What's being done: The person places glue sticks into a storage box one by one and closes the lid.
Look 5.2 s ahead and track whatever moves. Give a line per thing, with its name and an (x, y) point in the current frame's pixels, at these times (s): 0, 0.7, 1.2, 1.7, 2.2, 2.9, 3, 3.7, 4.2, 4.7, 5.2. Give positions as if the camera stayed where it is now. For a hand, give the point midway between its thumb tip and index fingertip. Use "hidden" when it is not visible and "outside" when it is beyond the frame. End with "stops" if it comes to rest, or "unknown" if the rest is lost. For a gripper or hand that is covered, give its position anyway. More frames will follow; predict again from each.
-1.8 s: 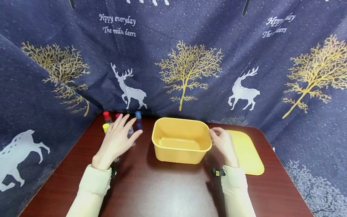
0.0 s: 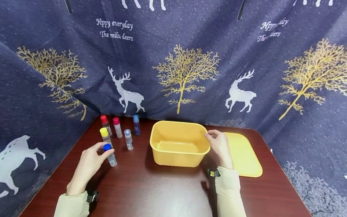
clear glue stick with dark blue cap: (110, 155) (114, 154) (121, 143) (142, 129) (165, 123) (185, 129) (186, 131) (191, 139) (195, 140) stops
left hand: (109, 147) (113, 147) (121, 136) (144, 123) (169, 117) (188, 125) (189, 127) (192, 135) (195, 135) (196, 136) (199, 138)

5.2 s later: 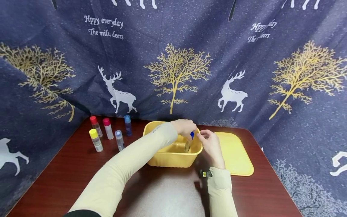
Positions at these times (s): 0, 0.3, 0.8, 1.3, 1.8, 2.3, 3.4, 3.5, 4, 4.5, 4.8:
left hand: (191, 139) (193, 139) (192, 132) (174, 124) (148, 123) (128, 125) (120, 133) stops

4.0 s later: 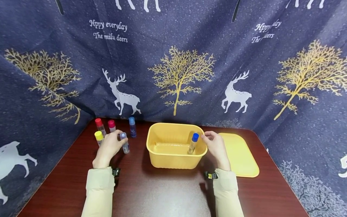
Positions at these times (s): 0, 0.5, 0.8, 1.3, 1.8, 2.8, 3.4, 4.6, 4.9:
clear glue stick with translucent cap: (125, 143) (125, 143) (126, 141) (129, 138) (130, 136) (140, 135) (156, 129) (185, 136) (187, 139)
left hand: (123, 136) (124, 136) (125, 135) (128, 132) (129, 130) (139, 129) (160, 125) (186, 132) (188, 134)

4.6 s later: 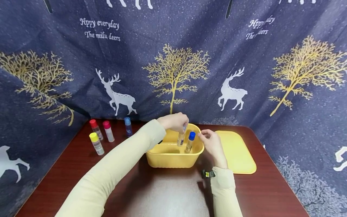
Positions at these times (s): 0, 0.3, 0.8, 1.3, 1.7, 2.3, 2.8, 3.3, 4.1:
clear glue stick with translucent cap: (182, 135) (183, 138) (184, 139) stops
left hand: (182, 132) (184, 133) (184, 135) (185, 136) (186, 136) (189, 136) (189, 128) (163, 124) (105, 125)

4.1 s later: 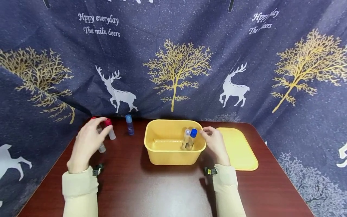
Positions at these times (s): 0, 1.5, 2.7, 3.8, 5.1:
clear glue stick with yellow cap: (100, 144) (98, 142) (99, 142) (116, 135) (160, 123)
left hand: (106, 123) (96, 134) (97, 137) (115, 133) (163, 118)

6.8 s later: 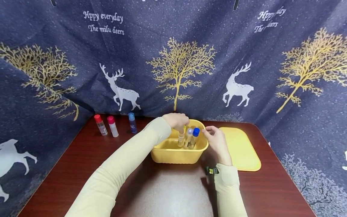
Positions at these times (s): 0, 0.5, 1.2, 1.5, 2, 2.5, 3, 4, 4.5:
left hand: (183, 131) (184, 133) (184, 134) (185, 134) (184, 128) (170, 119) (150, 118) (132, 114) (132, 116)

